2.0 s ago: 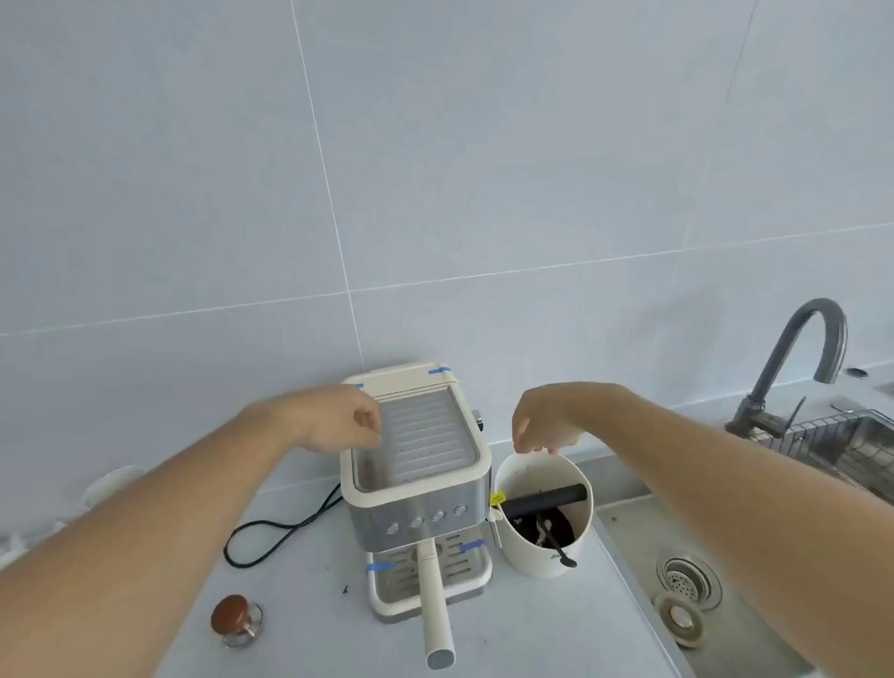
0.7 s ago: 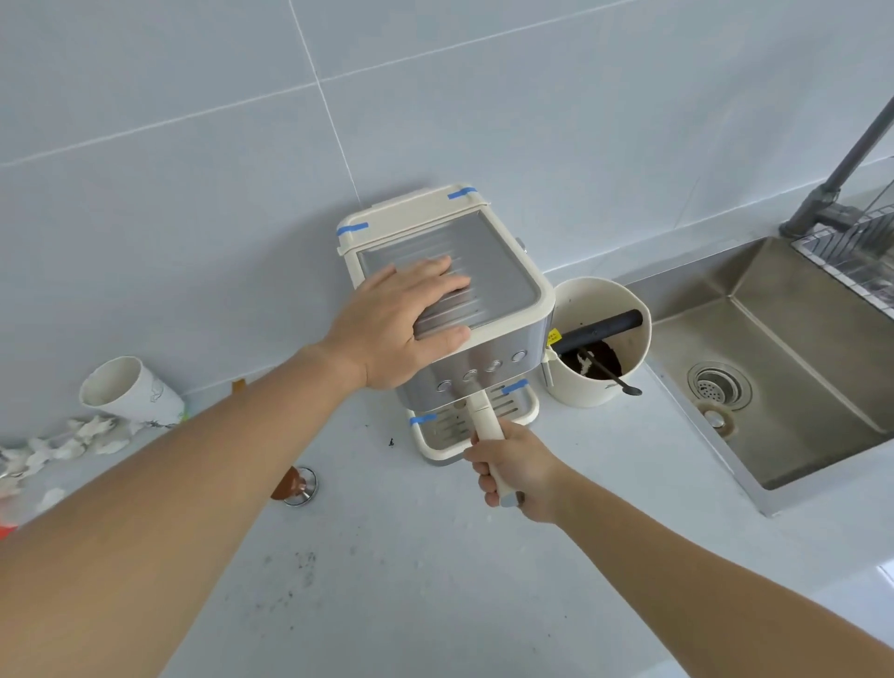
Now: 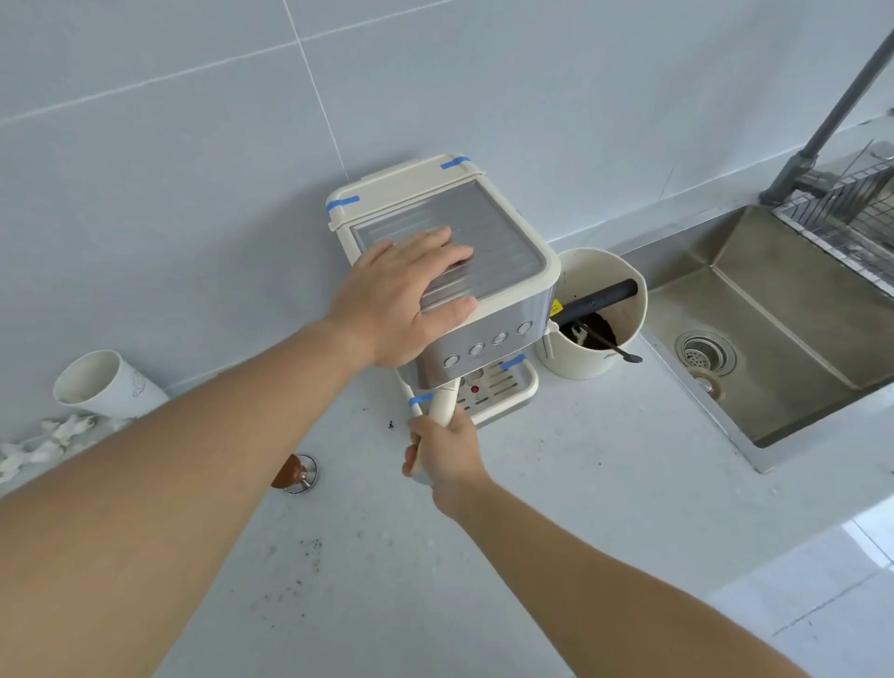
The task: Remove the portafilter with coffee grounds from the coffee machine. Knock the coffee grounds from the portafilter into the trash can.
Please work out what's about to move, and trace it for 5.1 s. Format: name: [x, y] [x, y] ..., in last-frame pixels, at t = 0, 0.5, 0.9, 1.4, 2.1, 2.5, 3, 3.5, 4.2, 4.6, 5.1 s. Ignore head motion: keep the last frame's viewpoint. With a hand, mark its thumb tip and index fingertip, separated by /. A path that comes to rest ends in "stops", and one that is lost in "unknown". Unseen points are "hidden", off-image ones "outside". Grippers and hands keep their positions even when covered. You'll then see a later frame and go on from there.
cream-handled portafilter: [441, 407] [406, 408] [431, 438] [485, 483] [682, 430] [758, 329] [672, 283] [632, 290] [627, 292] [629, 288] [634, 287]
left hand: [467, 297]/[466, 249] [465, 296]/[465, 247] [466, 297]/[464, 248] [469, 295]/[467, 248] [489, 263]/[463, 244] [507, 238]/[476, 232] [506, 234]/[475, 226] [505, 237]/[472, 224] stops
right hand: [417, 434]/[422, 420] [375, 417]/[393, 406] [393, 477]/[407, 464] [467, 547]/[478, 529] [672, 503]/[648, 480] [743, 400]/[688, 369] [659, 323]/[647, 315] [643, 333]/[632, 309] [640, 335]/[632, 314] [640, 332]/[634, 311] [644, 331]/[641, 316]

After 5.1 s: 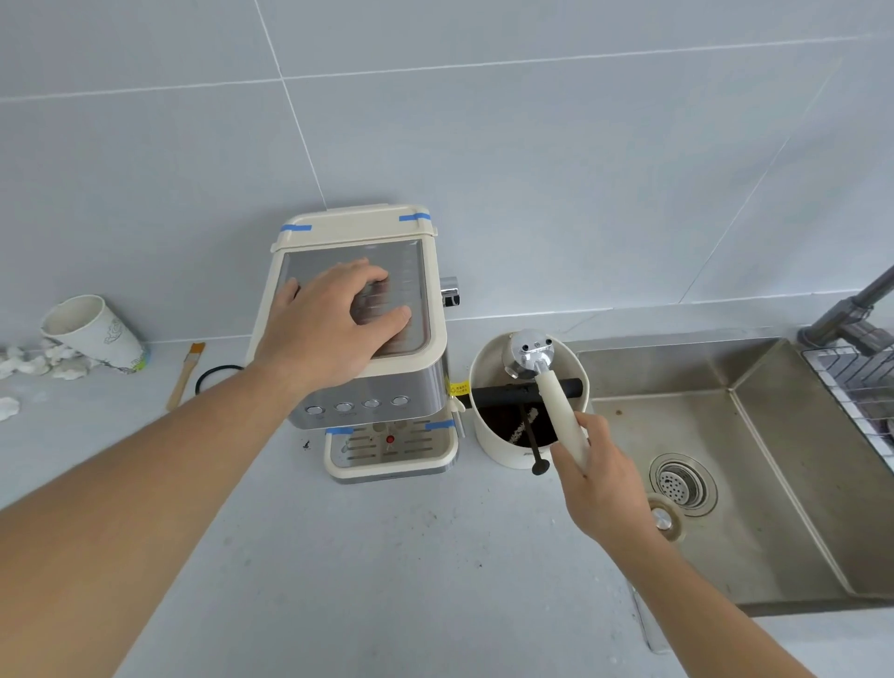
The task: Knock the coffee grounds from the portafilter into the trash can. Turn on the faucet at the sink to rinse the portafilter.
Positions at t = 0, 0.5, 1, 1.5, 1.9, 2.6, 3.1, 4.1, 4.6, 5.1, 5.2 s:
cream-handled portafilter: [552, 394] [555, 395] [570, 399] [568, 415] [623, 427] outside outside outside outside outside outside
left hand: [403, 303]/[389, 278] [403, 304]/[388, 277] [401, 306]/[388, 283] [401, 306]/[383, 306] [459, 339]/[461, 323] outside outside outside outside outside outside
right hand: [559, 444]/[566, 426] [558, 434]/[575, 433] [569, 428]/[558, 428] [576, 448]/[545, 446] [626, 482]/[617, 472] outside outside outside outside stops

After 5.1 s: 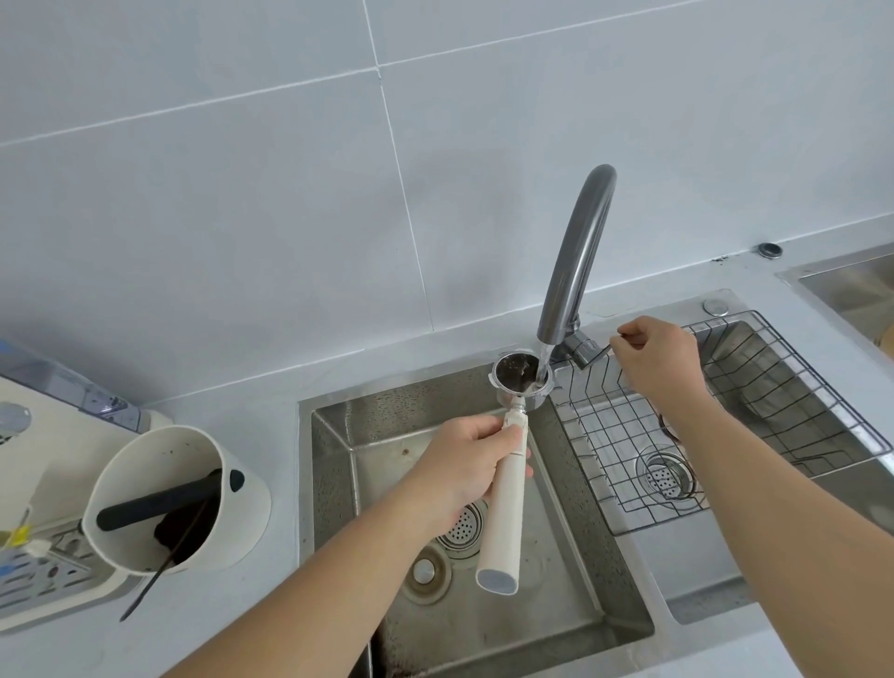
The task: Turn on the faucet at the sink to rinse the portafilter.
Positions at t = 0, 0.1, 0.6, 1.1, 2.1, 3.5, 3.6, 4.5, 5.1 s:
cream-handled portafilter: [511, 459] [512, 462] [520, 457] [491, 471] [524, 458] [513, 465] [515, 467] [497, 462] [437, 438]
left hand: [522, 430]/[534, 441] [521, 431]/[533, 441] [530, 428]/[540, 440] [503, 445]/[504, 467] [535, 432]/[546, 448] [521, 441]/[532, 453] [524, 442]/[534, 453] [510, 442]/[521, 446] [456, 430]/[467, 405]
right hand: [619, 336]/[620, 334] [617, 336]/[620, 335] [618, 335]/[618, 334] [618, 334]/[619, 332] [619, 333]/[619, 333] [618, 334]/[620, 331] [618, 334]/[620, 332] [609, 323]/[612, 319] [606, 321]/[609, 315]

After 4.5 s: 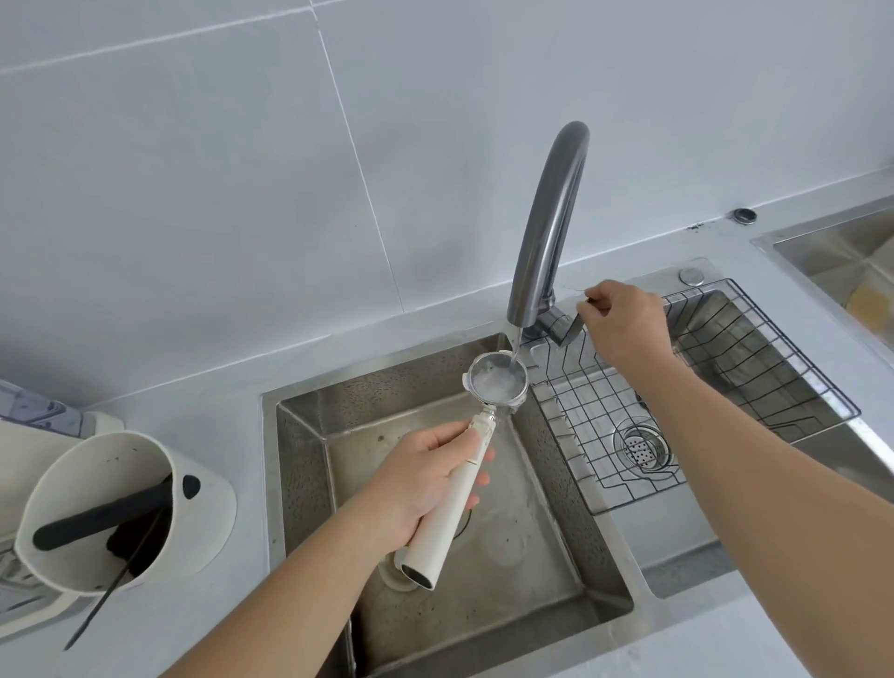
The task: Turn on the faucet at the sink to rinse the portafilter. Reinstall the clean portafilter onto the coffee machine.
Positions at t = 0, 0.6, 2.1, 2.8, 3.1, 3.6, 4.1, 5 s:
cream-handled portafilter: [471, 454] [406, 432] [385, 416] [393, 505] [400, 512] [360, 539] [208, 639] outside
left hand: [483, 432]/[496, 436] [426, 422]/[436, 395] [390, 425]/[388, 389] [404, 472]/[415, 469] [417, 469]/[430, 483] [370, 495]/[384, 503] [225, 612]/[238, 593] outside
right hand: [585, 299]/[589, 294] [582, 297]/[586, 290] [584, 298]/[588, 295] [574, 364]/[582, 344] [477, 526]/[463, 544] [350, 630]/[354, 599] outside outside

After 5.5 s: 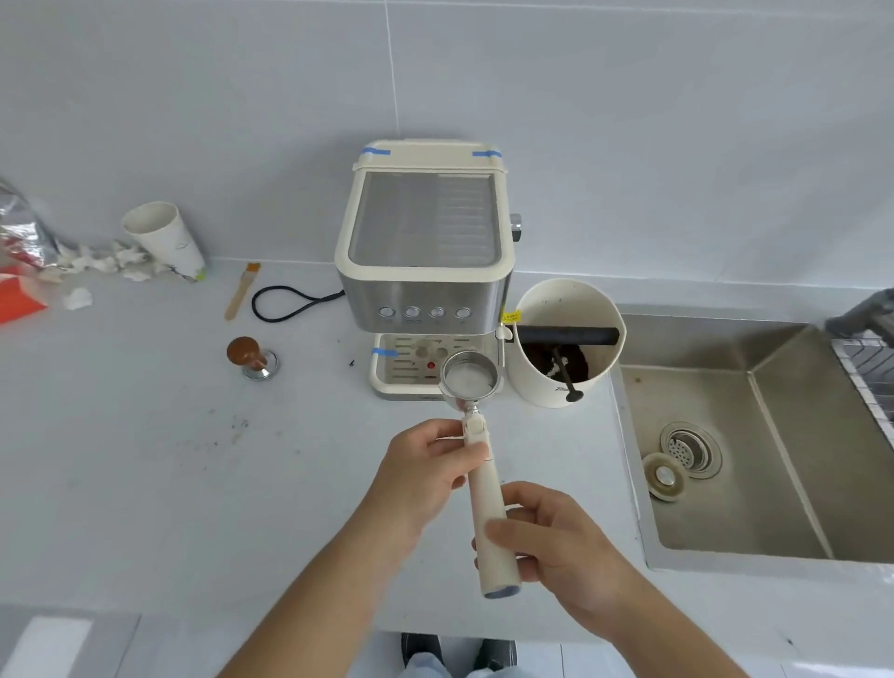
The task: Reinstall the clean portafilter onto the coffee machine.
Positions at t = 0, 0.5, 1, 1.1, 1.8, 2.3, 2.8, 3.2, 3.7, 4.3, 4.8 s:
cream-handled portafilter: [481, 461] [444, 462] [386, 453] [382, 452] [392, 408] [397, 381] [381, 356] [370, 351] [354, 341] [398, 363] [404, 367]
left hand: [488, 450]/[484, 435] [446, 453]/[444, 436] [386, 435]/[387, 419] [358, 410]/[360, 400] [413, 243]/[425, 229] [450, 259]/[476, 223] [452, 258]/[478, 224] [454, 257]/[478, 224] [453, 256]/[478, 224] [454, 255]/[472, 220] [449, 247]/[461, 216]
right hand: [487, 531]/[474, 515] [439, 523]/[432, 505] [362, 504]/[369, 491] [358, 504]/[365, 493] [362, 444]/[372, 428] [366, 411]/[376, 389] [355, 367]/[372, 345] [338, 356]/[361, 345] [325, 338]/[355, 323] [364, 383]/[382, 357] [367, 406]/[377, 387]

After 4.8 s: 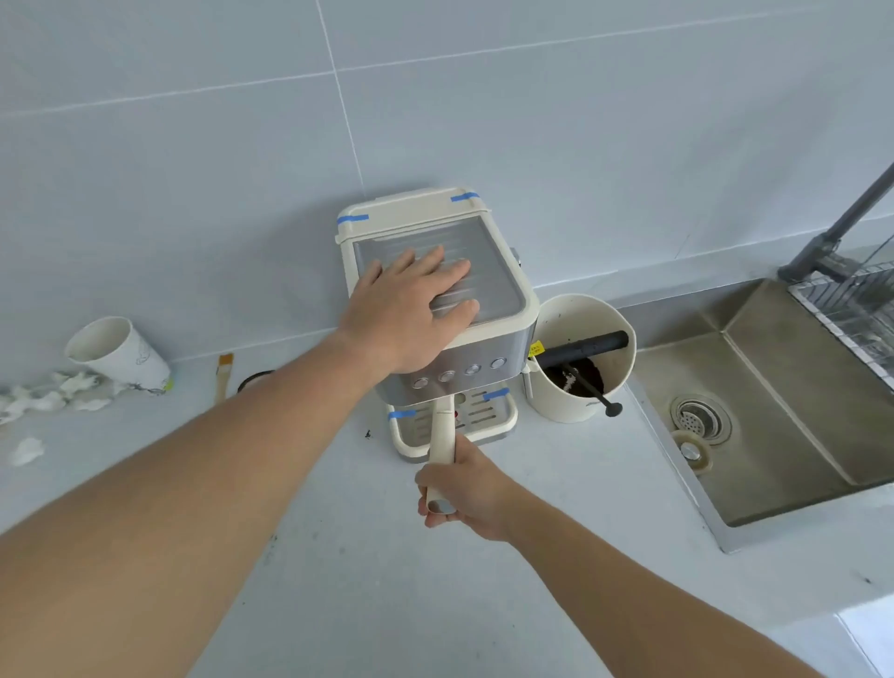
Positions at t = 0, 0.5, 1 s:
right hand: [418, 481]/[419, 456] [450, 489]/[440, 454] [457, 470]/[447, 449]

